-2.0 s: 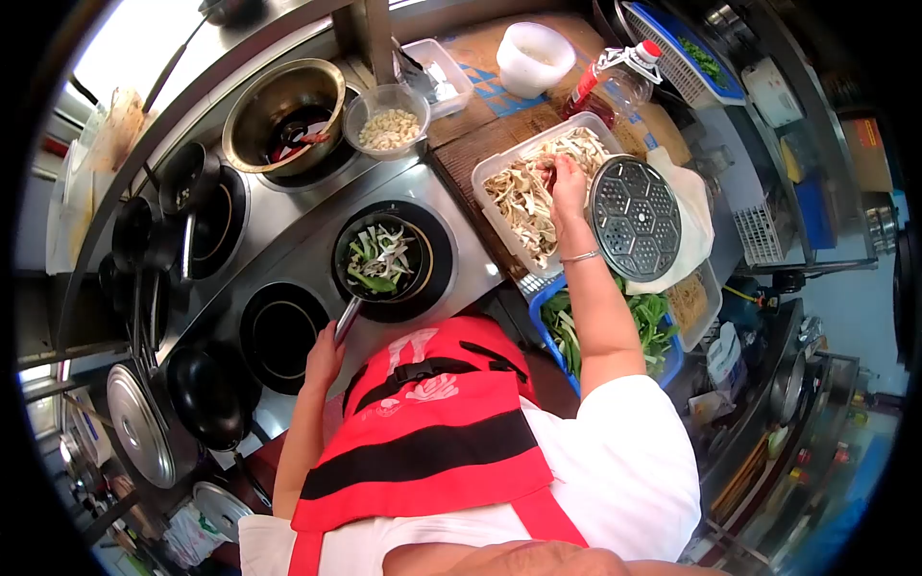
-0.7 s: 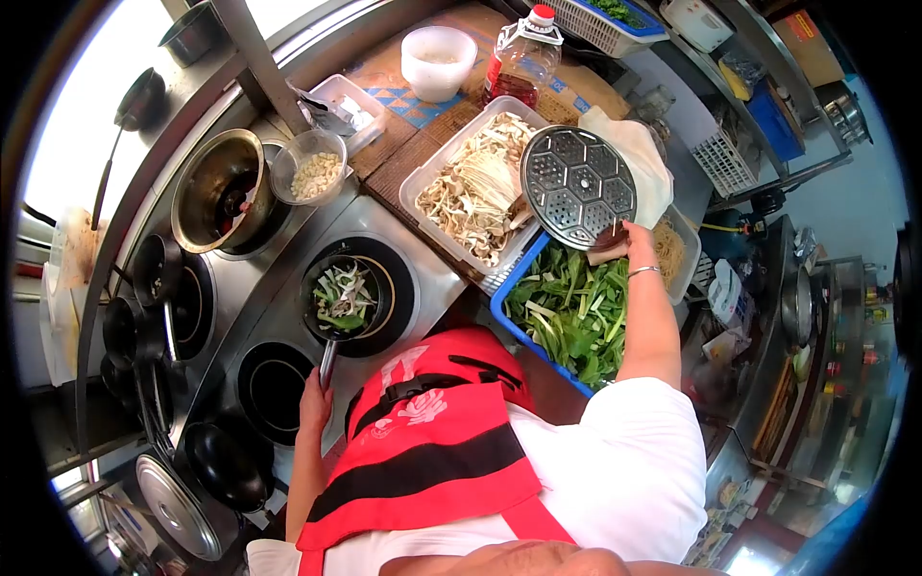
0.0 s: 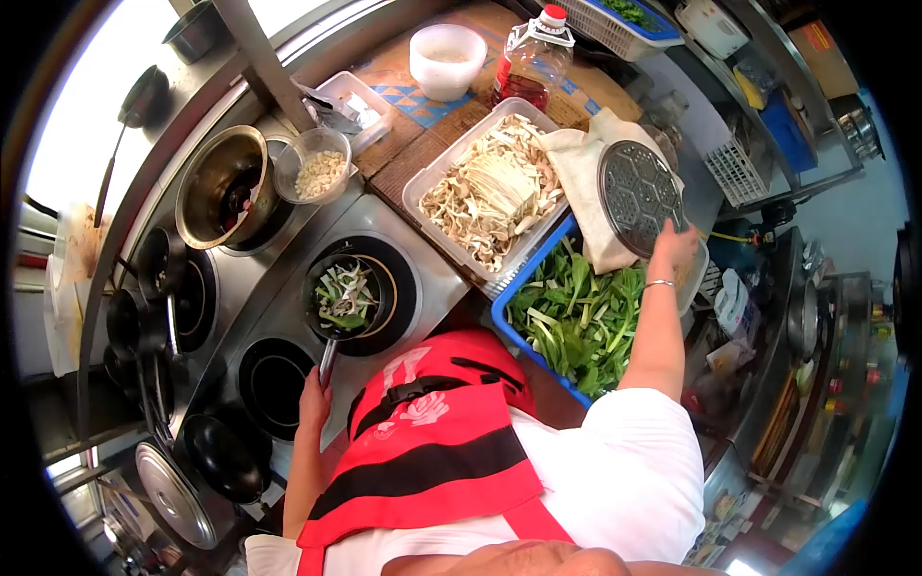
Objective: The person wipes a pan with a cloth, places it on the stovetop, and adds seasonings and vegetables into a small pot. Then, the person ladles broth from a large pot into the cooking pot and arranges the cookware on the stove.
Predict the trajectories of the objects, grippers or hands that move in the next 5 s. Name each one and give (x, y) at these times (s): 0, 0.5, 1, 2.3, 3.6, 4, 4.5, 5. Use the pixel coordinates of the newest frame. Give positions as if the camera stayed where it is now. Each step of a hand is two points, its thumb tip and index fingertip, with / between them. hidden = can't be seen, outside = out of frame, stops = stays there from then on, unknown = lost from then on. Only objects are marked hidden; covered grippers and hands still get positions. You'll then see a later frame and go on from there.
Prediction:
small saucepan with vegetables: (343, 297) (341, 297) (343, 298) (347, 298) (342, 298) (303, 345) (276, 392) (275, 401)
handful of sliced mushrooms: hidden (511, 124) (510, 126) (343, 292) (272, 402) stops
white mushroom slice: hidden hidden hidden hidden (396, 177) (275, 355) hidden hidden
left hand: (329, 390)/(315, 366) (331, 394)/(315, 368) (332, 396)/(315, 372) (331, 393)/(316, 373) (338, 392)/(325, 380) (319, 438)/(307, 429) (307, 474)/(297, 469) (318, 477)/(303, 475)
right hand: (667, 220)/(682, 228) (505, 147)/(510, 122) (517, 127)/(513, 128) (338, 283)/(322, 272) (404, 191)/(407, 195) (289, 357)/(290, 356) (277, 405)/(280, 399) (317, 450)/(312, 445)

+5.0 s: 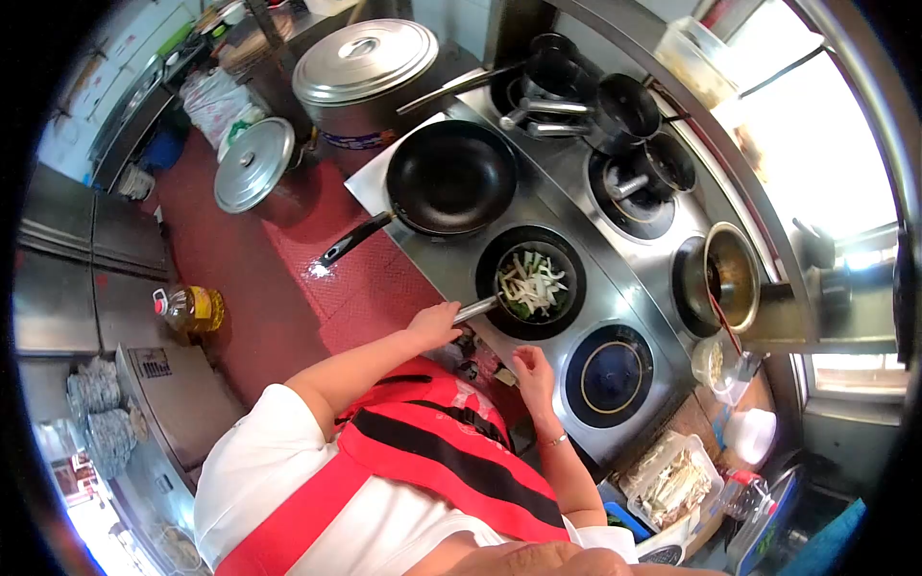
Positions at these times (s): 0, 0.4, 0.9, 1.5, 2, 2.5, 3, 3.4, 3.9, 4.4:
long-handled steel ladle: (468, 85) (468, 85) (468, 85) (463, 82) (463, 54) (399, 71) (403, 60) (359, 65) (350, 80) (329, 65)
large steel stockpot lid: (364, 59) (364, 59) (364, 59) (364, 59) (364, 59) (361, 62) (351, 40) (315, 0) (321, 12) (312, 16)
left hand: (459, 332)/(456, 310) (377, 319)/(380, 307) (230, 268)/(237, 264) (240, 161)/(244, 161) (296, 78)/(300, 78) (363, 52)/(359, 55) (342, 22)/(340, 27) outside (310, 3)/(306, 5) (300, 9)/(297, 12)
right hand: (517, 358)/(520, 352) (443, 321)/(446, 312) (355, 141)/(367, 139) (421, 88)/(424, 96) (399, 77)/(407, 79) (290, 123)/(302, 123) (321, 110)/(333, 112) (338, 86)/(348, 85) (346, 87)/(345, 89) (308, 99)/(316, 101)

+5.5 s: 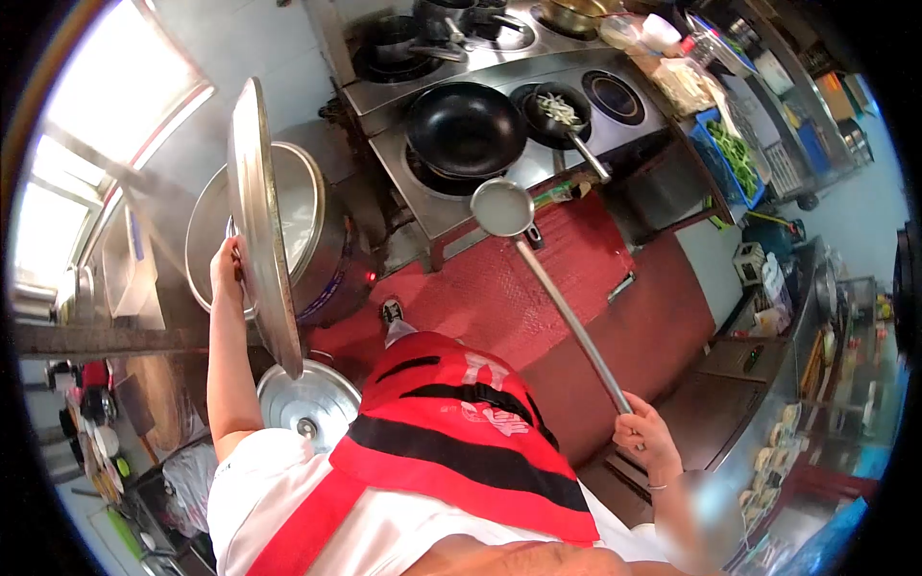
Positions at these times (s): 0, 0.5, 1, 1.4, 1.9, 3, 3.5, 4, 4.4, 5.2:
long-handled steel ladle: (555, 295) (636, 192) (604, 131) (594, 120) (636, 171) (315, 226) (270, 239) (261, 240) (272, 233) (523, 339)
large steel stockpot lid: (264, 228) (266, 212) (244, 206) (237, 203) (238, 200) (172, 267) (171, 265) (171, 255) (182, 259) (257, 246)
left hand: (232, 237)/(237, 245) (236, 219)/(236, 233) (211, 219)/(214, 228) (208, 216)/(210, 224) (208, 212)/(209, 220) (156, 270)/(168, 266) (150, 269)/(156, 269) (154, 274)/(156, 281) (164, 276)/(166, 284) (229, 254)/(229, 265)
right hand: (621, 422)/(612, 396) (670, 297)/(667, 282) (622, 197)/(622, 189) (622, 201)/(630, 181) (633, 252)/(634, 250) (413, 287)/(408, 268) (295, 240)/(300, 240) (304, 234)/(309, 231) (367, 256)/(359, 252) (613, 434)/(604, 413)

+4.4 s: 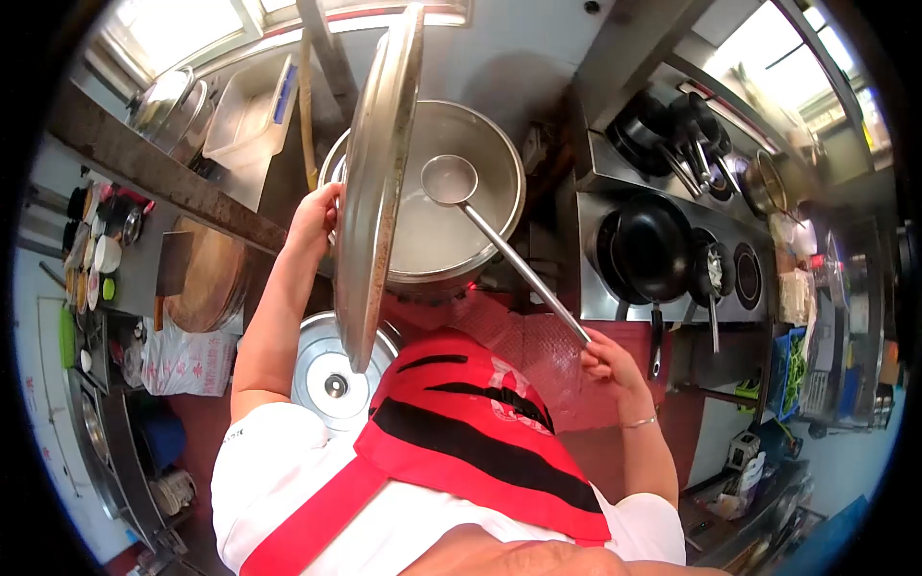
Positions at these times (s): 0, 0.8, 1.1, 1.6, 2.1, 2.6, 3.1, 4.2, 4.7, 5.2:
long-handled steel ladle: (501, 245) (614, 448) (654, 474) (749, 400) (748, 329) (750, 326) (743, 317) (773, 233) (695, 147) (641, 142)
large steel stockpot lid: (376, 187) (483, 248) (505, 261) (484, 228) (457, 206) (434, 197) (426, 191) (433, 182) stops
left hand: (337, 186)/(336, 197) (445, 232)/(441, 244) (470, 242)/(474, 250) (449, 208)/(448, 216) (425, 189)/(424, 196) (418, 180)/(415, 187) (415, 180)/(404, 188) (432, 209)/(425, 204) (466, 267)/(468, 266) (465, 280)/(468, 281)
right hand: (591, 346)/(577, 330) (626, 541)/(626, 523) (633, 550)/(637, 536) (712, 466)/(718, 455) (723, 389)/(730, 381) (722, 385)/(731, 381) (723, 383)/(723, 375) (774, 295)/(773, 293) (719, 204)/(717, 202) (658, 185)/(653, 181)

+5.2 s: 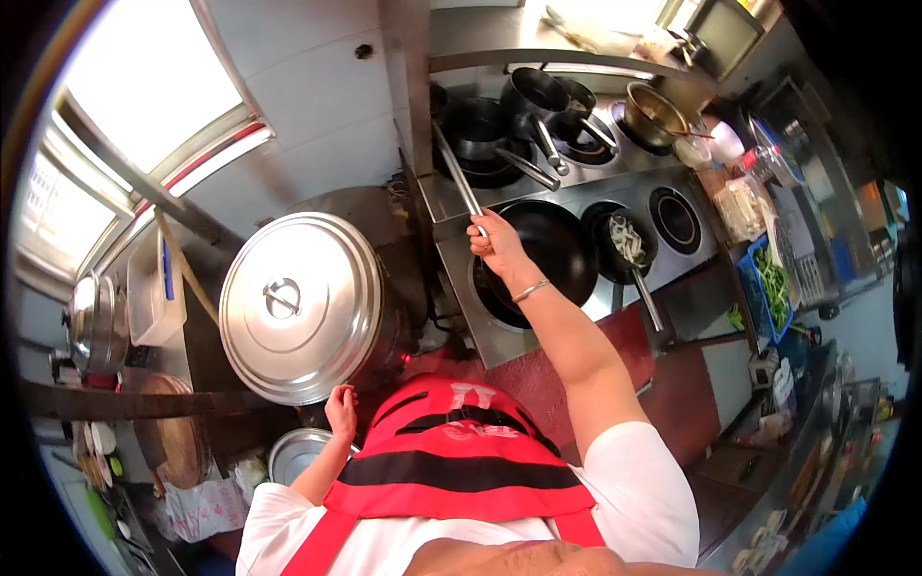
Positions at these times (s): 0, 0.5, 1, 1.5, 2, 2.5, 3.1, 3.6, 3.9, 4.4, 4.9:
long-handled steel ladle: (455, 170) (442, 197) stops
left hand: (348, 389)/(352, 388) (352, 376)/(357, 377) (443, 348)/(446, 349) (650, 364)/(644, 356) (655, 302)/(649, 309) (654, 299)/(652, 306) (661, 296)/(660, 305) (665, 292)/(664, 301) stops
right hand: (476, 217)/(472, 213) (449, 249)/(454, 244) (503, 321)/(492, 309) (651, 435)/(642, 428) (681, 397)/(673, 391) (691, 342)/(684, 339) (689, 322)/(683, 321) (679, 322)/(674, 321) (671, 310)/(665, 308) (656, 289)/(645, 288) (646, 289)/(634, 287)

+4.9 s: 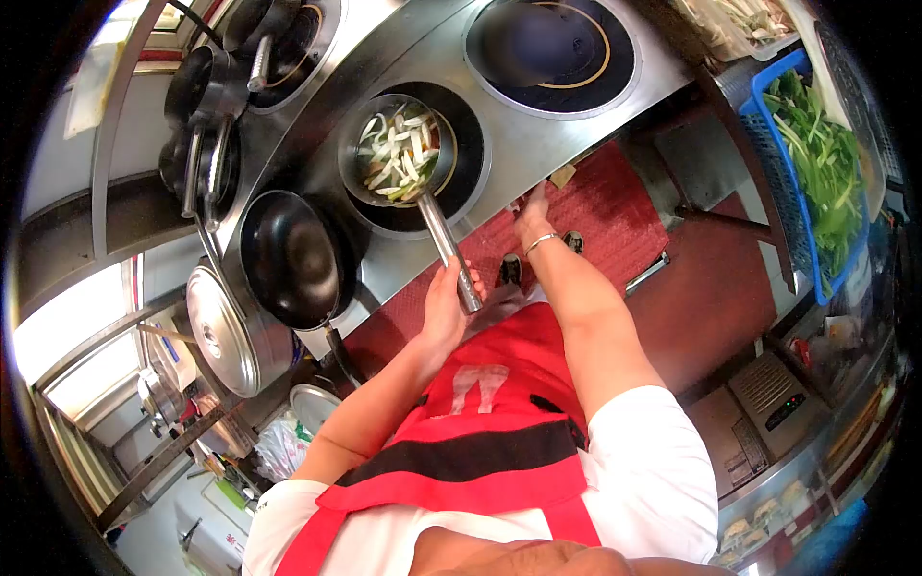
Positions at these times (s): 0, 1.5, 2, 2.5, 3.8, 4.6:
left hand: (451, 258)/(469, 266) (351, 374)/(347, 375) (352, 374)/(349, 373) (362, 365)/(352, 365) (352, 361)/(333, 347) (205, 214)/(215, 212)
right hand: (541, 178)/(525, 175) (511, 277)/(511, 278) (573, 316)/(574, 315) (627, 366)/(625, 363) (636, 407)/(636, 406) (584, 347)/(590, 342)

